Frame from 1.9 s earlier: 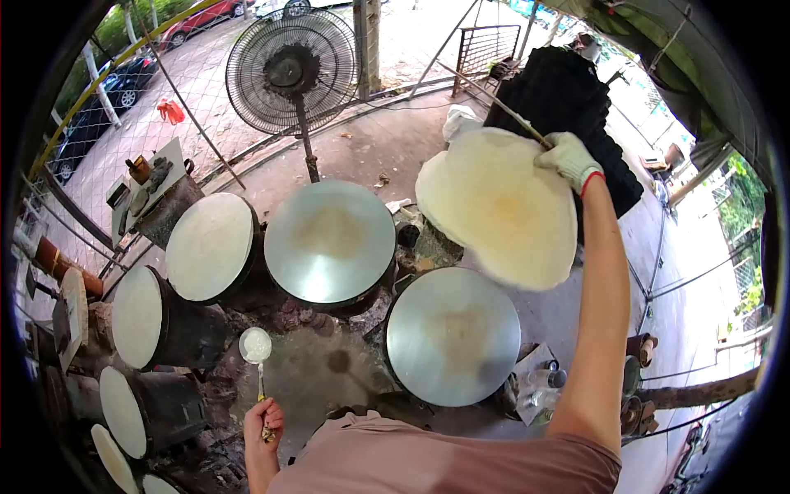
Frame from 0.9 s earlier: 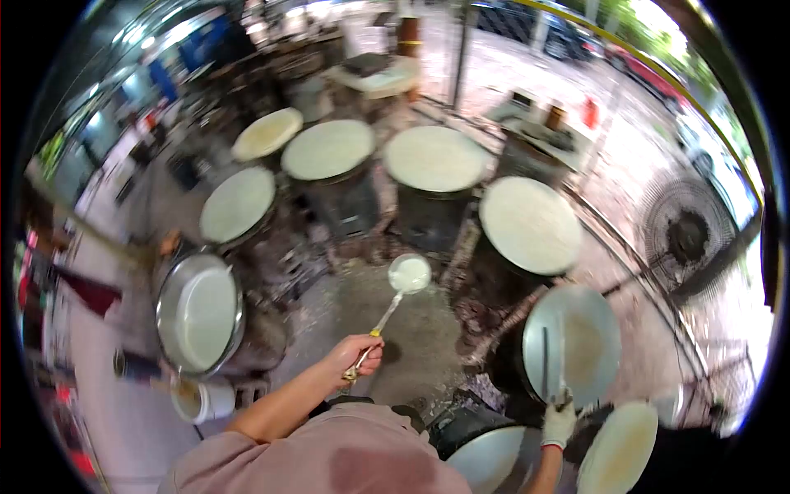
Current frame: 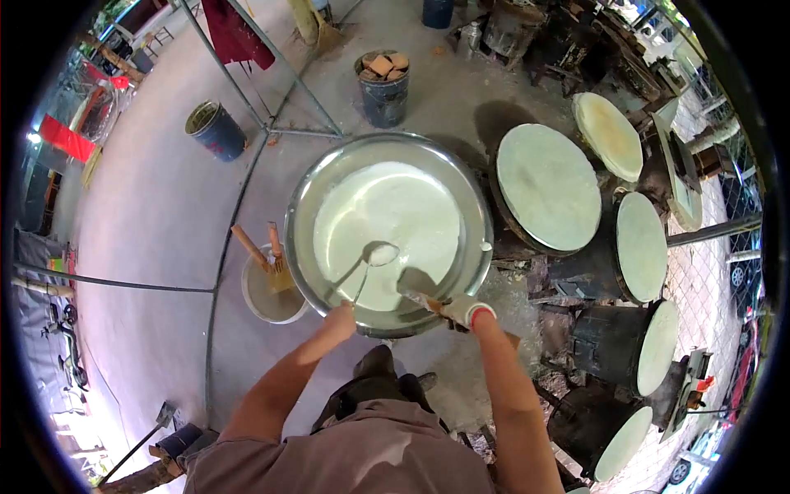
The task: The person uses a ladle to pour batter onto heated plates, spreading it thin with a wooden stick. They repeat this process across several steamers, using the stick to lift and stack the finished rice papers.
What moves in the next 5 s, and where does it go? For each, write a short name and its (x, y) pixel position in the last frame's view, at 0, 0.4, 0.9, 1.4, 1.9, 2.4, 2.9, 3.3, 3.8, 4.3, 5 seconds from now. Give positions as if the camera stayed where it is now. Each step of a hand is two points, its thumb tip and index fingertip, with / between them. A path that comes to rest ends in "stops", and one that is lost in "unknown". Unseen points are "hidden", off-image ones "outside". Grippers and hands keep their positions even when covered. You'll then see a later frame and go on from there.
metal ladle with yellow-trimmed handle: (368, 272) (386, 266) outside (455, 287) outside outside outside outside outside outside outside
flat wooden spreading stick: (434, 305) (427, 318) (529, 172) (507, 311) outside outside outside outside outside outside outside
left hand: (351, 316)/(347, 313) (386, 303)/(371, 309) (329, 184)/(323, 170) (428, 321)/(410, 323) outside outside outside outside outside outside outside
right hand: (445, 300)/(452, 309) (426, 310)/(420, 315) (559, 214)/(503, 181) (504, 335)/(498, 328) outside outside outside outside outside outside outside

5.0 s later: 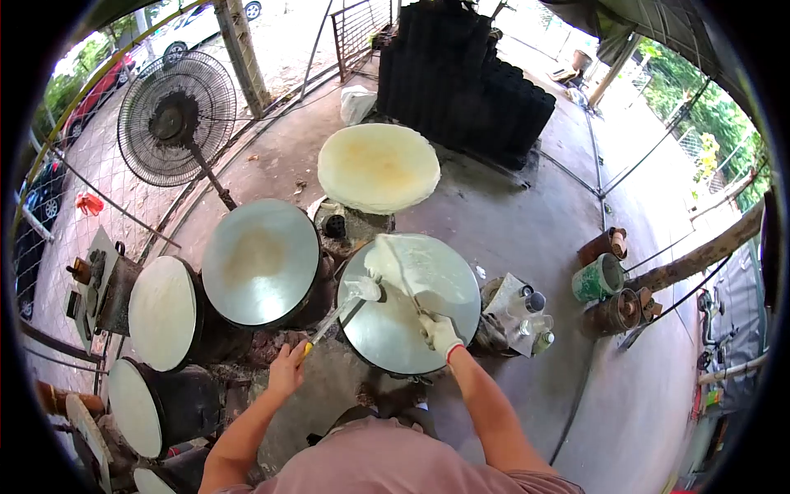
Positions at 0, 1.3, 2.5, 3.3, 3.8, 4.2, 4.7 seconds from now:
metal ladle with yellow-trimmed handle: (336, 314) (360, 354) (338, 410) (256, 462) (349, 460) (426, 442) (413, 435)
flat wooden spreading stick: (416, 305) (455, 319) (422, 399) (387, 396) (455, 383) (475, 349) (487, 316)
left hand: (300, 366)/(304, 342) (376, 415)/(367, 415) (346, 469)/(341, 464) outside outside/(372, 493) (441, 488)/(437, 479) (426, 482)/(423, 472)
right hand: (426, 318)/(422, 317) (464, 319)/(467, 325) (424, 412)/(420, 407) (385, 406)/(383, 404) (456, 399)/(451, 397) (482, 369)/(480, 366) (492, 337)/(491, 331)

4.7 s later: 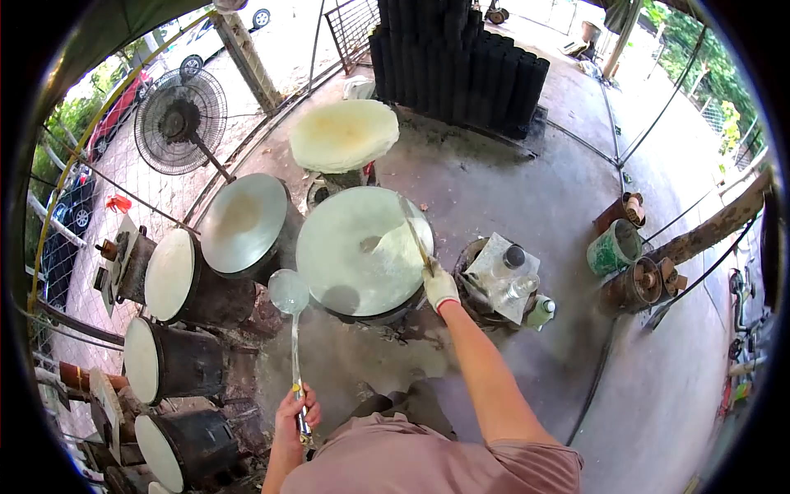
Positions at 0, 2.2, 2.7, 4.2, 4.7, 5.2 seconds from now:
metal ladle with yellow-trimmed handle: (295, 342) (325, 314) (261, 293) (204, 197) (185, 208) (176, 225)
flat wooden spreading stick: (423, 253) (407, 318) (385, 299) (246, 222) (236, 212) (229, 207)
left hand: (300, 397)/(305, 389) (330, 324)/(334, 323) (272, 323)/(269, 330) (189, 228)/(191, 213) (169, 235)/(172, 224) (161, 260)/(162, 245)
right hand: (428, 275)/(432, 272) (395, 320)/(395, 319) (385, 305)/(385, 298) (242, 223)/(247, 222) (231, 222)/(236, 224) (230, 216)/(235, 216)

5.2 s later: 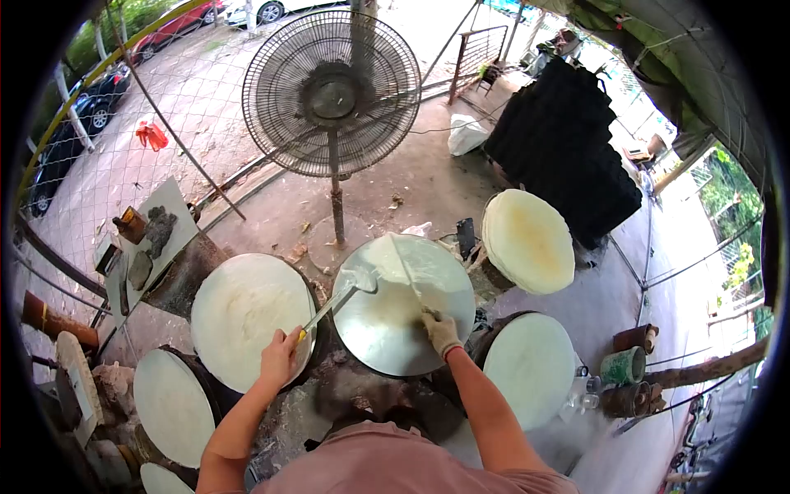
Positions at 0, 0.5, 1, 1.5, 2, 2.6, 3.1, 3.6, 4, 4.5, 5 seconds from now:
metal ladle with yellow-trimmed handle: (333, 303) (293, 293) (269, 368) (279, 392) (309, 407) (317, 424) (260, 452) (230, 465) (243, 466) (301, 465) (391, 437)
flat wooden spreading stick: (418, 296) (413, 315) (425, 286) (434, 285) (443, 308) (470, 314) (379, 408) (348, 397) (382, 406) (444, 381) (449, 398)
left hand: (294, 352)/(300, 329) (313, 363)/(309, 348) (310, 415)/(303, 405) (323, 431)/(314, 421) (351, 445)/(342, 434) (350, 461)/(345, 451) (281, 493)/(282, 482) outside outside outside (399, 486)/(401, 478)
right hand: (424, 315)/(424, 312) (430, 327)/(426, 327) (437, 301)/(431, 300) (439, 288)/(434, 293) (454, 304)/(448, 306) (477, 321)/(470, 320) (384, 420)/(378, 417) (345, 409)/(347, 408) (377, 416)/(375, 419) (443, 396)/(441, 395) (460, 417)/(457, 409)

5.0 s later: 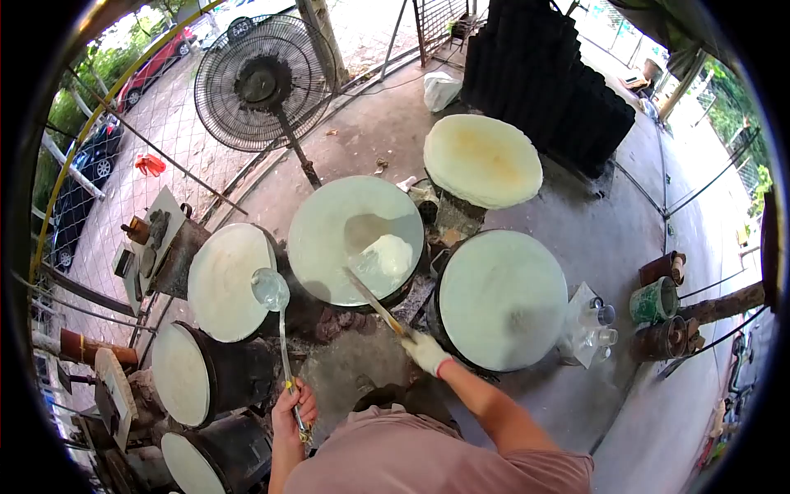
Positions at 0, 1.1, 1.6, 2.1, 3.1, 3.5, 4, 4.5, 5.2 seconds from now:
metal ladle with yellow-trimmed handle: (283, 333) (264, 324) (289, 325) (306, 337) (297, 315) (216, 390) (163, 444) (158, 460) (148, 393)
flat wooden spreading stick: (391, 321) (404, 299) (404, 267) (391, 262) (371, 311) (306, 320) (159, 329) (132, 331) (231, 239)
round rice paper sheet: (180, 374) (180, 374) (180, 374) (180, 374) (180, 374) (180, 374) (180, 374) (158, 378) (219, 288)
round rice paper sheet: (231, 282) (231, 282) (231, 282) (231, 282) (231, 282) (231, 282) (231, 282) (231, 282) (233, 309)
left hand: (294, 392)/(299, 384) (268, 374)/(272, 369) (294, 371)/(296, 367) (312, 372)/(311, 379) (308, 349)/(303, 361) (236, 413)/(238, 419) (177, 456)/(178, 456) (170, 467)/(170, 466) (157, 413)/(158, 411)
right hand: (403, 341)/(406, 335) (402, 310)/(407, 305) (400, 268)/(402, 264) (397, 269)/(401, 266) (378, 318)/(377, 309) (316, 347)/(317, 342) (161, 339)/(171, 333) (139, 350)/(145, 346) (234, 258)/(245, 251)

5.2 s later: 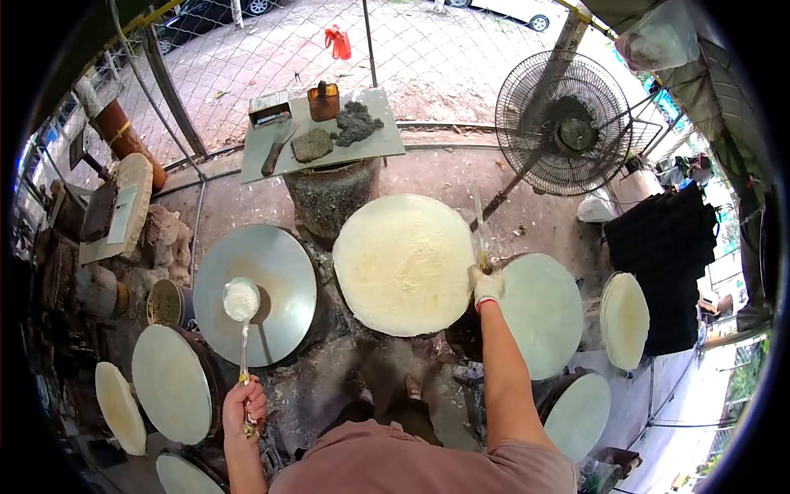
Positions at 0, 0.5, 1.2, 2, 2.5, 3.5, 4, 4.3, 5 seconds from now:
metal ladle with yellow-trimmed handle: (244, 342) (263, 353) (471, 364) (461, 411) outside outside hidden outside (415, 389)
flat wooden spreading stick: (481, 247) (493, 250) (666, 297) (603, 308) (361, 460) outside hidden outside (419, 397)
round rice paper sheet: (405, 264) (413, 254) (651, 325) (630, 325) stops
round rice paper sheet: (405, 296) (401, 327) (644, 329) hidden hidden hidden hidden hidden hidden
left hand: (249, 382)/(252, 379) (276, 389)/(277, 387) (468, 395)/(468, 397) (477, 434)/(473, 442) outside outside unknown
right hand: (474, 270)/(482, 268) (474, 255)/(477, 249) (670, 314)/(671, 311) (606, 327)/(607, 322) (396, 465)/(375, 455) outside unknown

